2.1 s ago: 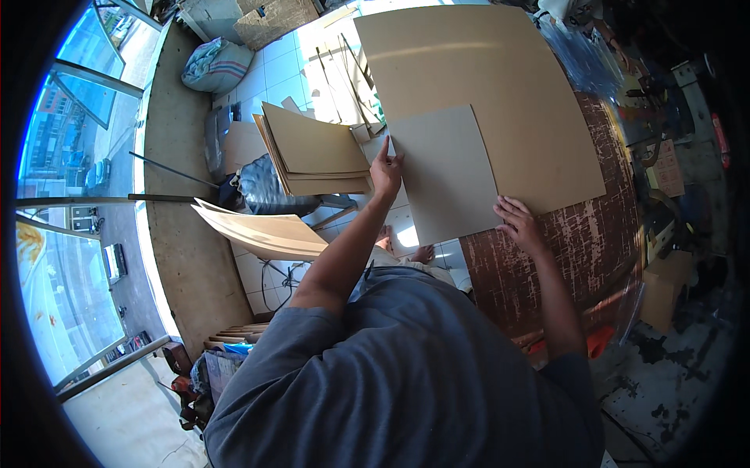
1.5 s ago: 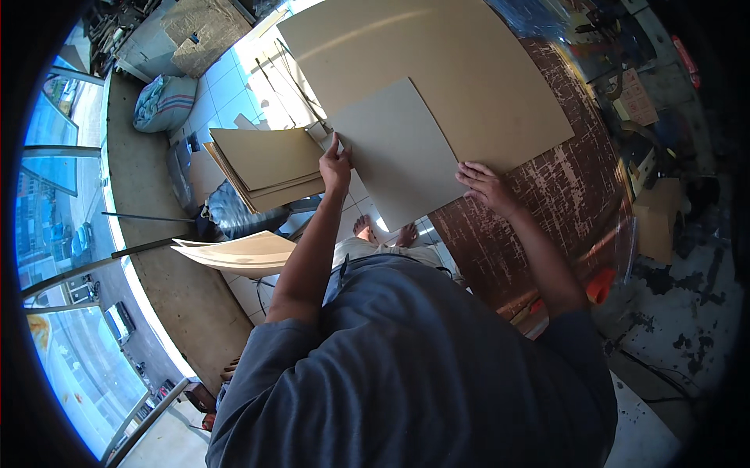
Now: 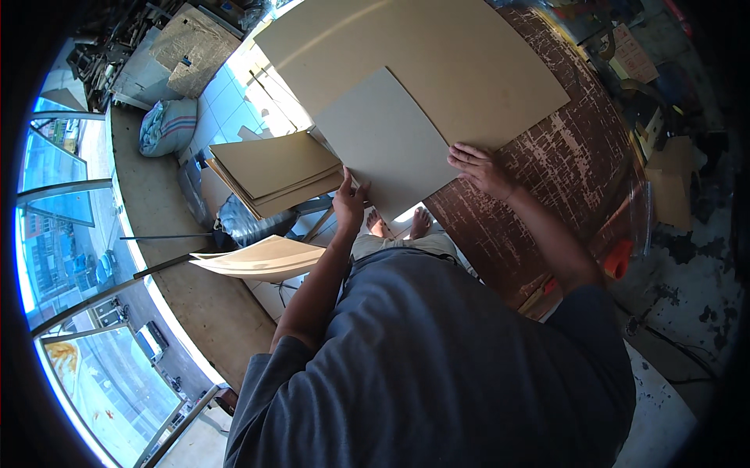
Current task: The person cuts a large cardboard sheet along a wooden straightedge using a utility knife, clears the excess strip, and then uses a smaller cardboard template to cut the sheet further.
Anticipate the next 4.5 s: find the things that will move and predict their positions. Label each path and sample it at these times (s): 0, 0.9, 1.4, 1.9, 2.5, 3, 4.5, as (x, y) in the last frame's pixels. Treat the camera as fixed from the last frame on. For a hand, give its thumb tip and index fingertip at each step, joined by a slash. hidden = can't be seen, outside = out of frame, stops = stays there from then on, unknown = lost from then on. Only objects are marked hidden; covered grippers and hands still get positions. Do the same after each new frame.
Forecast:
left hand: (367, 184)/(347, 164) (380, 209)/(359, 186) (382, 210)/(361, 186) (388, 219)/(383, 195) (384, 219)/(382, 196) (388, 221)/(384, 195) (340, 137)/(324, 127)

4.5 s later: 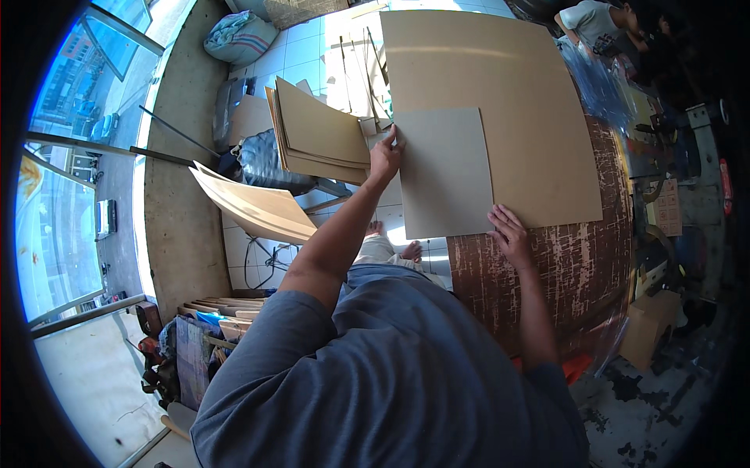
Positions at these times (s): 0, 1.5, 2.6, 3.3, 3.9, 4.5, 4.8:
left hand: (404, 142)/(394, 124) (408, 221)/(404, 223) (408, 224)/(399, 196) (450, 185)/(445, 145) (454, 192)/(455, 129) (461, 201)/(460, 130) (462, 205)/(460, 136)
right hand: (491, 232)/(491, 213) (490, 230)/(489, 212) (490, 230)/(489, 214) (486, 230)/(487, 214) (491, 242)/(498, 234) (520, 352)/(524, 364) (525, 357)/(531, 360)

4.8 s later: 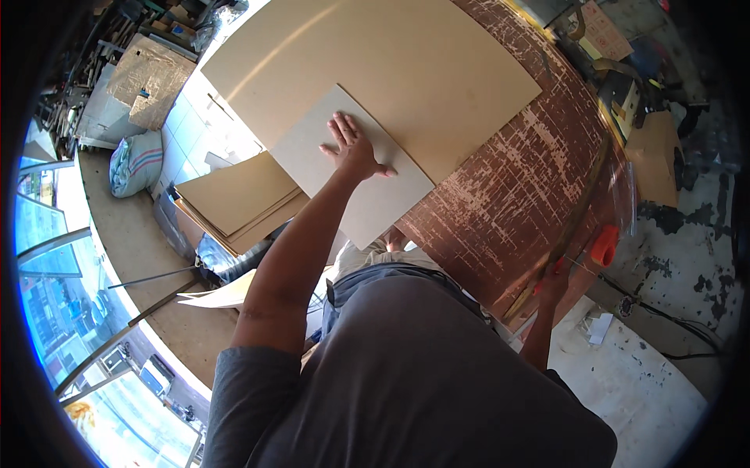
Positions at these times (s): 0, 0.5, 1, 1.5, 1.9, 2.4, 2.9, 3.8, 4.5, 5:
red utility knife: (551, 275) (387, 104) (349, 90) (346, 90) (371, 112) (457, 197) (356, 91) (395, 133) (376, 102) (347, 87)
right hand: (552, 263)/(560, 262) (392, 109)/(402, 113) (352, 90)/(370, 97) (351, 92)/(368, 97) (375, 116)/(392, 121) (457, 207)/(472, 207) (360, 94)/(378, 97) (397, 138)/(412, 142) (379, 107)/(397, 111) (351, 92)/(368, 96)

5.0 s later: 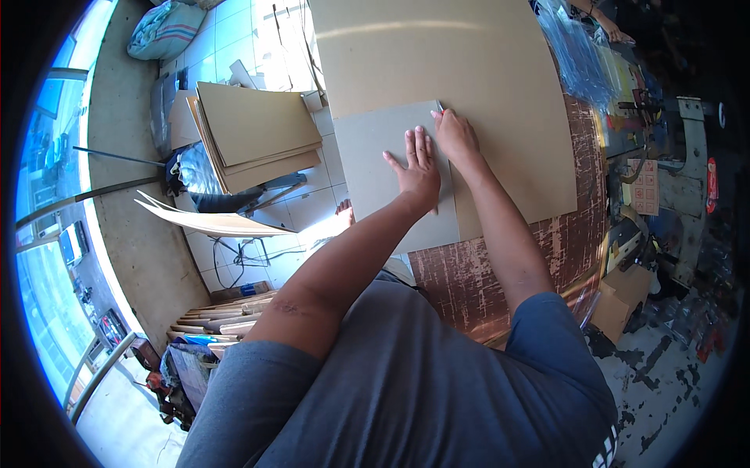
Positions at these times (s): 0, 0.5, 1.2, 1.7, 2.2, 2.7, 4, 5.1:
small grey cardboard template: (396, 178) (395, 175) (394, 176) (399, 173) (398, 184) (431, 252) (442, 251) (397, 136)
large brown cardboard sheet: (451, 88) (451, 88) (451, 88) (451, 88) (465, 113) (488, 180) (495, 185) (495, 176)
red utility knife: (442, 109) (443, 123) (463, 250) (480, 248) (490, 236) (516, 288) (480, 306) (456, 215)
left hand: (430, 208)/(424, 138) (429, 204)/(422, 135) (428, 207)/(422, 133) (426, 202)/(425, 130) (426, 212)/(423, 145) (453, 269)/(452, 220) (403, 208)/(402, 191) (347, 90)/(356, 76)
right hand: (436, 110)/(444, 121) (438, 125)/(447, 135) (457, 255)/(465, 260) (489, 229)/(486, 230) (484, 226)/(485, 229) (508, 282)/(505, 286) (468, 302)/(475, 303) (440, 212)/(450, 211)

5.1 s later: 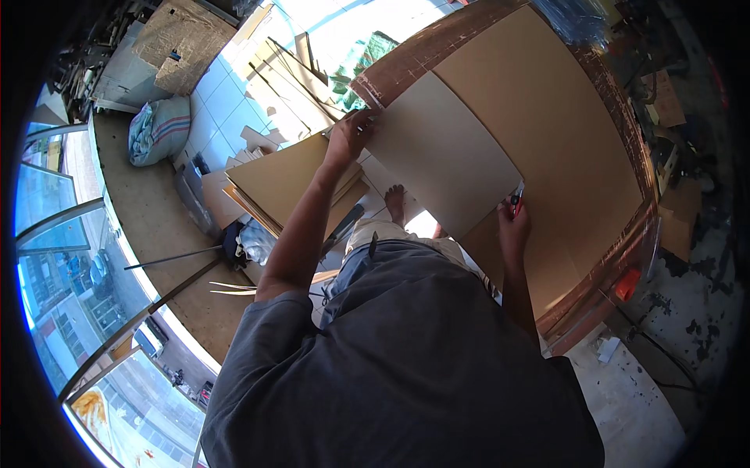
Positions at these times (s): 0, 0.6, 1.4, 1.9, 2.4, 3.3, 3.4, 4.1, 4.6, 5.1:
red utility knife: (516, 201) (460, 238) (460, 237) (459, 237) (459, 238) (458, 240) (460, 240) (518, 252) (530, 245) (504, 144)
left hand: (376, 129)/(377, 112) (363, 147)/(373, 125) (364, 146)/(375, 126) (363, 142)/(357, 133) (361, 143)/(356, 136) (358, 141)/(354, 132) (355, 141)/(357, 130) (421, 160)/(423, 139) (455, 147)/(430, 101) (459, 162)/(433, 100)
right hand: (501, 204)/(509, 199) (450, 239)/(464, 216) (452, 238)/(462, 217) (452, 240)/(462, 217) (452, 241)/(461, 218) (452, 243)/(461, 217) (449, 243)/(462, 217) (511, 248)/(520, 240) (525, 244)/(529, 238) (502, 151)/(507, 152)

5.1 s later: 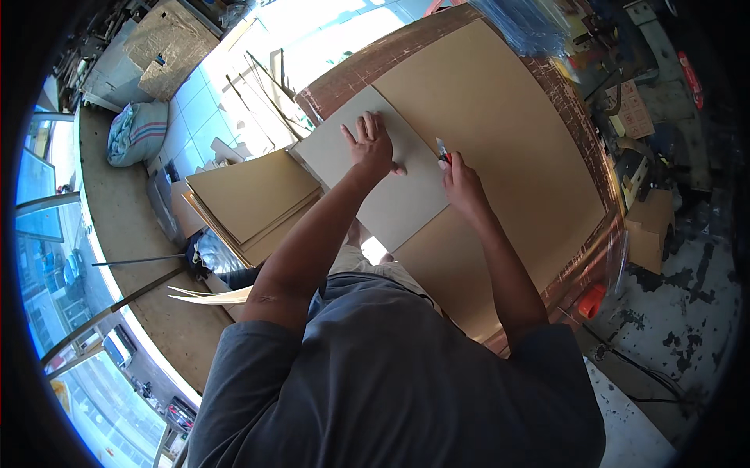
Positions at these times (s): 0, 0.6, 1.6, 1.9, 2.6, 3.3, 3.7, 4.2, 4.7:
red utility knife: (444, 156) (384, 94) (471, 199) (473, 190) (383, 94) (461, 188) (472, 192) (385, 93) (382, 93)
right hand: (441, 163)/(448, 164) (380, 94)/(393, 103) (467, 203)/(479, 207) (468, 191)/(481, 198) (379, 96)/(394, 105) (460, 193)/(471, 198) (469, 193)/(481, 200) (380, 94)/(396, 100) (379, 97)/(392, 104)

